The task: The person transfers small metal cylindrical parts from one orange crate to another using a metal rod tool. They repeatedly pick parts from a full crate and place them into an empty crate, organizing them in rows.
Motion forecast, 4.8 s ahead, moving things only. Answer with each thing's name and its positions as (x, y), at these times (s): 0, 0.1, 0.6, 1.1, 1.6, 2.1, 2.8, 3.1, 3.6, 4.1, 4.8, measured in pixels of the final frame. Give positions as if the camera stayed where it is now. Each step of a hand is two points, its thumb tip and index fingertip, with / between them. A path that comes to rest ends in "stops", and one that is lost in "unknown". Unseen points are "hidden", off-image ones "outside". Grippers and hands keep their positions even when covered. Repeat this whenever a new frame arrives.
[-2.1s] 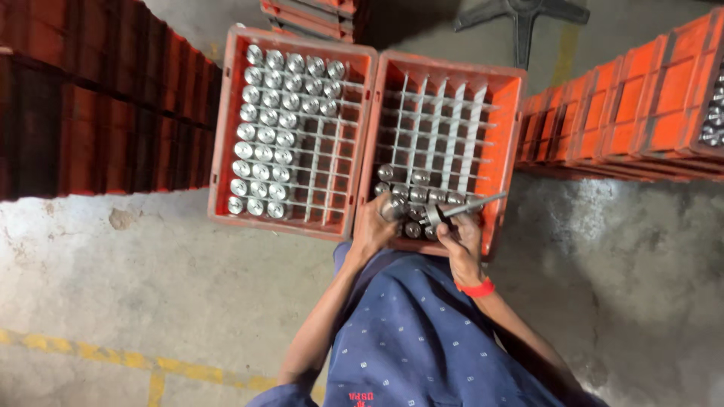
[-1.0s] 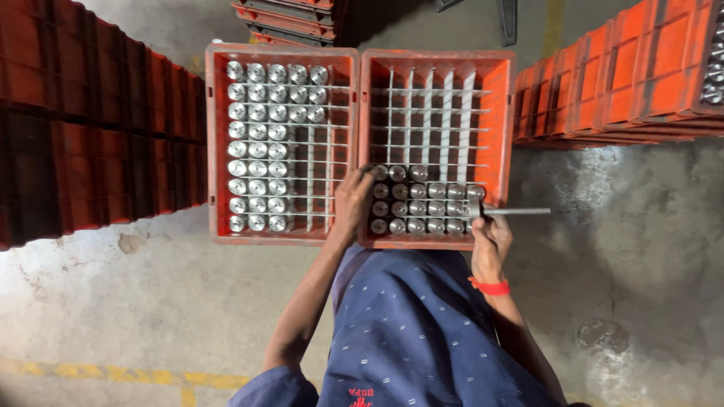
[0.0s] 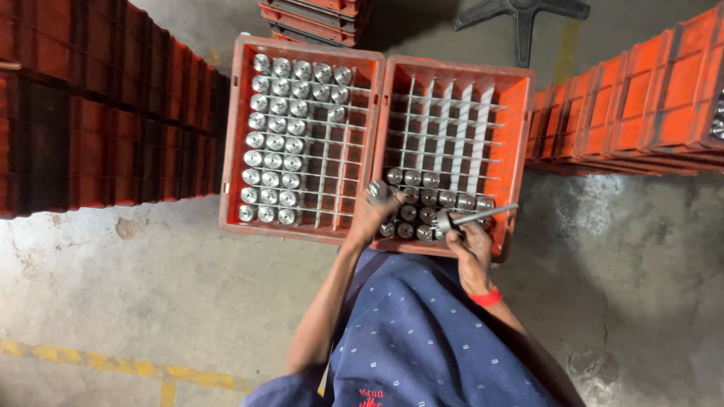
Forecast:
metal rod gauge tool: (469, 218) (465, 214) (464, 225) (534, 219) (504, 237) (486, 228) (466, 219) (554, 200) (526, 233) (508, 248) (466, 215)
shiny metal cylinder: (378, 192) (396, 220) (433, 247) (447, 186) stops
shiny metal cylinder: (336, 113) (336, 113) (336, 113) (336, 113) (336, 114) (361, 167) (435, 243) (457, 185) (468, 183) stops
shiny metal cylinder: (339, 94) (339, 94) (339, 94) (339, 94) (339, 94) (339, 94) (339, 94) (339, 94) (339, 94) (341, 92) (424, 233)
left hand: (401, 194)/(391, 188) (409, 225)/(402, 211) (437, 258)/(427, 241) (420, 198)/(449, 181) (344, 119)/(324, 99) (366, 180)/(366, 151) (440, 257)/(437, 233) (454, 206)/(455, 179) (381, 159)/(383, 149) (351, 90)/(339, 70) (429, 244)/(420, 229)
right hand: (448, 233)/(452, 214) (441, 233)/(445, 214) (448, 253)/(445, 232) (509, 227)/(512, 214) (478, 247)/(484, 234) (461, 239)/(464, 225) (449, 245)/(446, 226) (524, 211)/(530, 197) (500, 242)/(504, 228) (481, 256)/(487, 243) (445, 235)/(446, 216)

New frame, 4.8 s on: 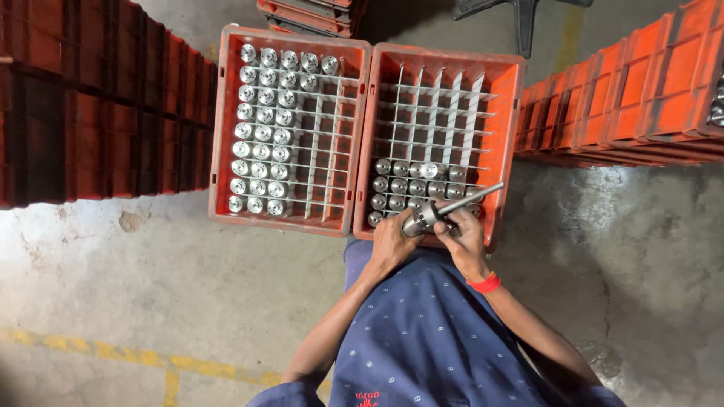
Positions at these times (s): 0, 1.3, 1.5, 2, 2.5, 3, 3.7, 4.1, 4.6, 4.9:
metal rod gauge tool: (456, 205) (518, 228) (516, 240) (506, 258) (462, 201) (469, 203) (486, 217) (481, 223) (462, 204) (454, 208)
shiny metal cylinder: (414, 224) (479, 174) stops
shiny metal cylinder: (329, 64) (329, 64) (329, 64) (326, 70) (407, 221) (413, 225) (387, 146) stops
shiny metal cylinder: (308, 81) (308, 81) (308, 81) (308, 81) (308, 81) (308, 81) (308, 81) (308, 79) (381, 182) (409, 226)
left hand: (422, 235)/(413, 219) (383, 144)/(381, 131) (336, 80)/(322, 57) (344, 78)/(319, 66) (407, 231)/(406, 214) (422, 239)/(410, 214) (337, 140)/(349, 120) (326, 77)/(308, 67) (406, 185)/(397, 181) (414, 236)/(410, 219)
right hand: (435, 225)/(436, 206) (491, 233)/(494, 220) (490, 244)/(495, 231) (481, 259)/(485, 247) (436, 225)/(438, 205) (450, 223)/(451, 204) (460, 230)/(466, 214) (455, 235)/(462, 217) (439, 221)/(443, 202) (430, 230)/(430, 208)

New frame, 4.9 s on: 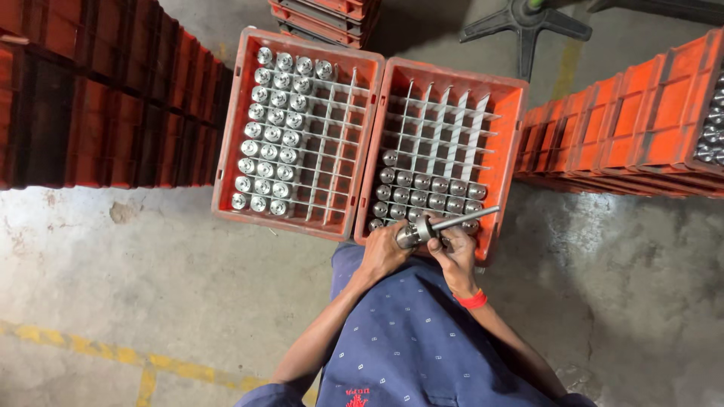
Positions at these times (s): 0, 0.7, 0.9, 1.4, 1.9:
metal rod gauge tool: (452, 222) (496, 217) (488, 226) (481, 249) (455, 218)
shiny metal cylinder: (408, 236) (408, 162) stops
shiny metal cylinder: (324, 69) (324, 69) (324, 69) (328, 68) (377, 179)
left hand: (411, 246)/(409, 230) (393, 175)/(412, 157) (381, 156)/(401, 143) (339, 77)/(326, 57) (401, 184)/(393, 188)
right hand: (429, 241)/(430, 220) (468, 227)/(474, 214) (461, 235)/(468, 221) (456, 256)/(464, 242) (434, 234)/(439, 218)

